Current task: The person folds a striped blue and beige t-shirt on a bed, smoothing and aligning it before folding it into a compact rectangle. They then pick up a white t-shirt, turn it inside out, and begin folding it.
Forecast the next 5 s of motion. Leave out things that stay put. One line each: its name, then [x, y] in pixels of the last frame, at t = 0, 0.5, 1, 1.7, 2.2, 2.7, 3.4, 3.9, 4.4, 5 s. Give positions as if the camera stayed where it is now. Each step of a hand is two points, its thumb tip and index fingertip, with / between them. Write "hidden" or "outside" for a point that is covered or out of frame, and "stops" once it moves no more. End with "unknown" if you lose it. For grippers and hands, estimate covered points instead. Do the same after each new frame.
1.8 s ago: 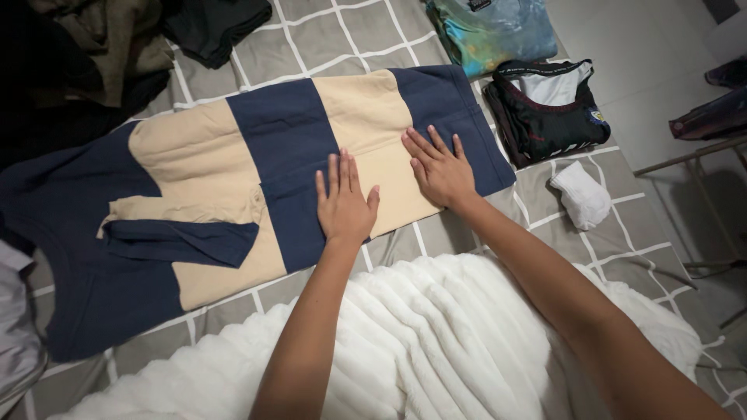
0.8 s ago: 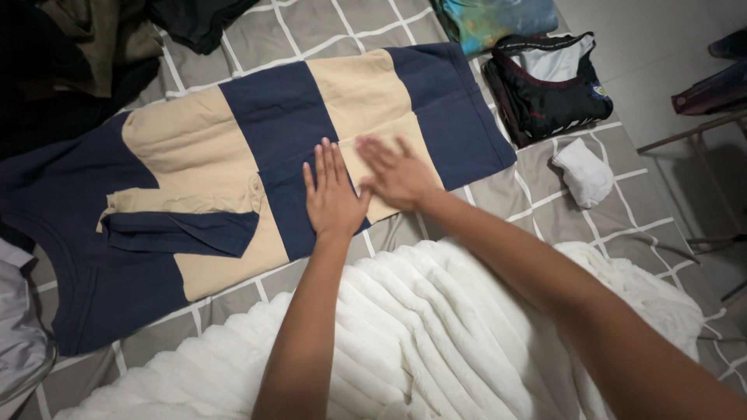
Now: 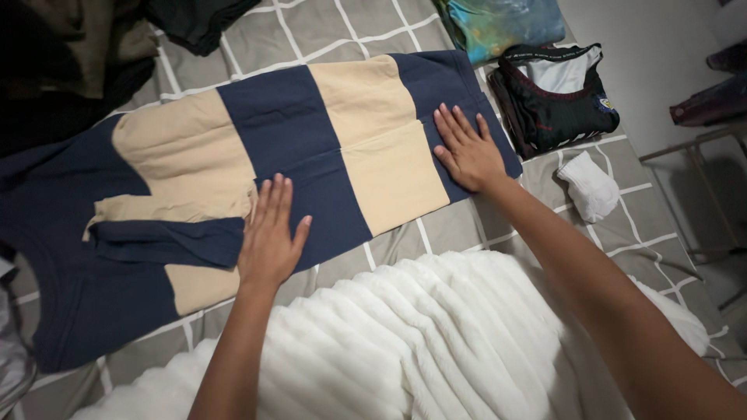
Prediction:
navy and beige striped t-shirt: [257, 187] [256, 188] [253, 188] [267, 182] [266, 178] [269, 170] [254, 173] [256, 168] [251, 170] [257, 171]
left hand: [307, 218]/[284, 181] [292, 214]/[265, 181] [246, 239]/[268, 207] [249, 245]/[231, 236] [247, 239]/[228, 222] [206, 259]/[176, 231] [144, 232]/[129, 222] [116, 216]/[118, 204] [107, 202]/[116, 190] [222, 247]/[176, 205]
right hand: [436, 149]/[439, 112] [449, 120]/[463, 82] [463, 154]/[462, 121] [284, 231]/[269, 190] [280, 181]/[282, 142] [250, 258]/[244, 220] [152, 222]/[138, 205] [156, 225]/[139, 220] [230, 230]/[196, 210] [159, 148]/[155, 122]

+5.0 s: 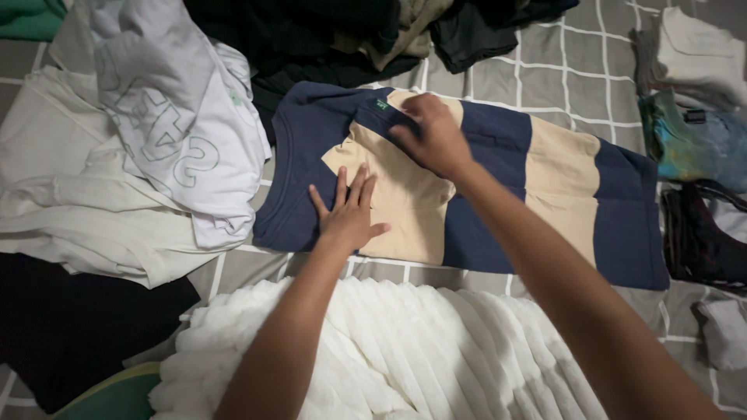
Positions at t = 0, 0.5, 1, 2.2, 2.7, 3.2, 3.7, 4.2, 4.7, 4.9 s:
left hand: [385, 228]/[369, 178] [389, 220]/[329, 169] [384, 208]/[360, 158] [321, 167]/[341, 190] [343, 196]/[340, 165] [338, 209]/[340, 183] [340, 224]/[347, 191] [338, 224]/[340, 171] [336, 211]/[338, 174] [340, 200]/[337, 170]
right hand: [401, 133]/[411, 114] [348, 168]/[347, 130] [370, 190]/[360, 157] [397, 258]/[381, 231] [436, 206]/[442, 211] [451, 209]/[451, 211] [445, 208]/[443, 218] [428, 230]/[435, 244] [445, 211]/[445, 216] [436, 210]/[442, 216]

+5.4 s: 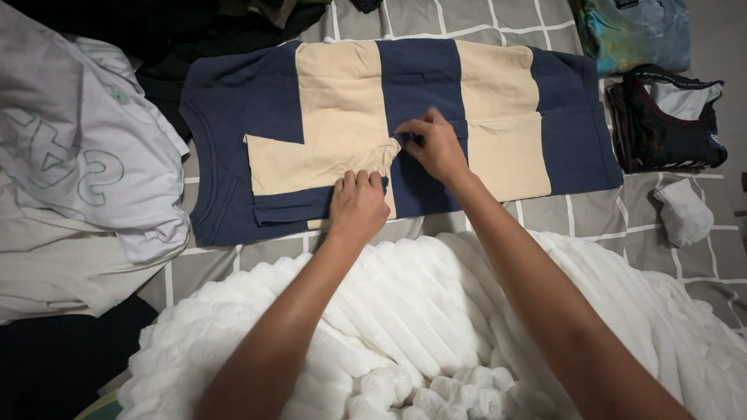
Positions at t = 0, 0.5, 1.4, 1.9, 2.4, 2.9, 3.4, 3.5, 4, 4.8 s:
left hand: [380, 202]/[373, 184] [371, 200]/[370, 187] [378, 180]/[378, 160] [386, 203]/[392, 183] [358, 200]/[349, 161] [353, 195]/[351, 163] [296, 175]/[287, 145] [291, 169]/[287, 143] [279, 152]/[268, 137] [254, 182]/[227, 154]
right hand: [408, 146]/[401, 130] [412, 134]/[423, 127] [388, 156]/[388, 130] [394, 157]/[389, 144] [377, 198]/[380, 161] [353, 211]/[348, 181] [438, 176]/[446, 139] [449, 171]/[456, 136] [483, 154]/[483, 128] [319, 210]/[314, 167]

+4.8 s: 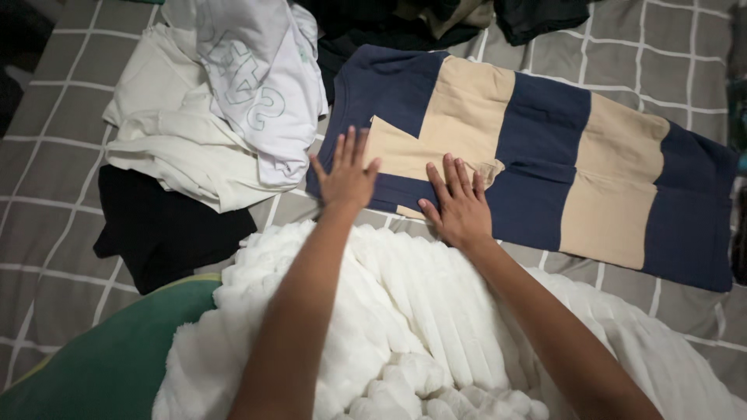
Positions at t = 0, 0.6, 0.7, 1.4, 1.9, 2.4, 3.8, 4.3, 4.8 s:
navy and beige striped t-shirt: [508, 160] [512, 175] [502, 185] [499, 201] [487, 200] [514, 148] [500, 188] [498, 195] [507, 189]
left hand: [377, 159]/[364, 130] [397, 76]/[390, 57] [411, 71]/[401, 53] [383, 173]/[383, 159] [422, 122]/[407, 118] outside [379, 115]/[371, 114] [357, 150]/[350, 149] [350, 158]/[346, 157]
right hand: [421, 201]/[431, 164] [686, 180]/[689, 159] [712, 170]/[704, 156] [706, 260]/[707, 244] [676, 213]/[669, 185] outside outside/[734, 212] outside/[740, 232] outside

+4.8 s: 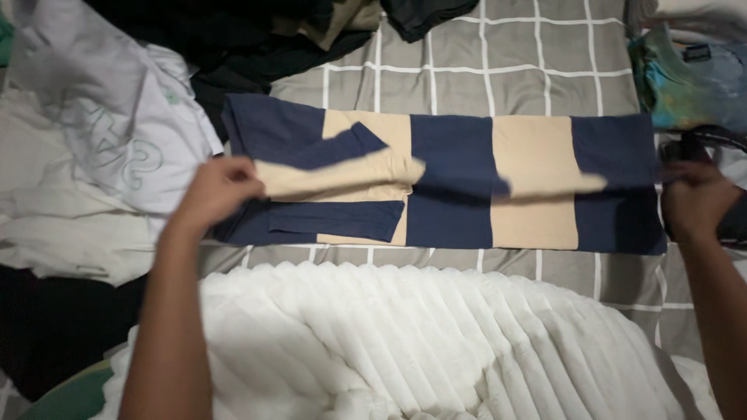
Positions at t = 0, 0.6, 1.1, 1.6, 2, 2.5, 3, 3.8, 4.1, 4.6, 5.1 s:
navy and beige striped t-shirt: [432, 181] [425, 182] [425, 188] [429, 181] [422, 187] [418, 189] [400, 191] [416, 180] [415, 169] [407, 172] [402, 178]
left hand: [259, 187]/[254, 187] [259, 206]/[251, 204] [262, 215]/[257, 219] [260, 203]/[256, 199] [389, 149]/[399, 124] [444, 145]/[450, 119] [534, 169]/[540, 133] [607, 180]/[599, 132] [622, 190]/[612, 137] [578, 181]/[562, 135] [500, 146]/[479, 109]
right hand: [682, 185]/[668, 173] [667, 196]/[653, 185] [647, 161]/[662, 166] [637, 169]/[648, 148] [475, 152]/[468, 129] [574, 144]/[586, 123] [645, 122]/[662, 128] [657, 126]/[669, 135] [642, 175]/[651, 183] [661, 190]/[670, 207] [586, 139]/[583, 111]

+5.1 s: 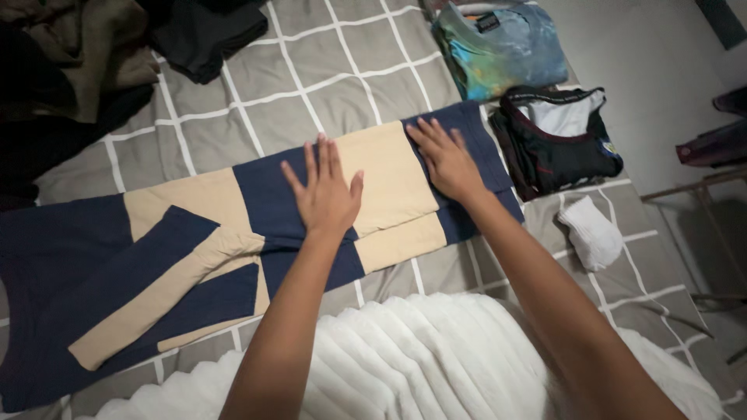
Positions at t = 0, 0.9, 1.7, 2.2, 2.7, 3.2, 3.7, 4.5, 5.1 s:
navy and beige striped t-shirt: [266, 237] [284, 221] [271, 214] [270, 217] [276, 213] [276, 224] [278, 219] [286, 215] [285, 213]
left hand: [355, 174]/[323, 143] [94, 239]/[42, 236] [98, 282]/[84, 290] [107, 292]/[95, 286] [99, 294]/[98, 289] [96, 251]/[79, 243] [148, 268]/[151, 243] [123, 219]/[120, 213] [125, 212]/[123, 205]
right hand: [428, 148]/[416, 123] [278, 202]/[262, 175] [194, 268]/[159, 225] [133, 312]/[92, 264] [154, 289]/[110, 246] [192, 265]/[169, 235] [225, 211]/[226, 185] [261, 189]/[280, 191] [278, 212]/[289, 206]

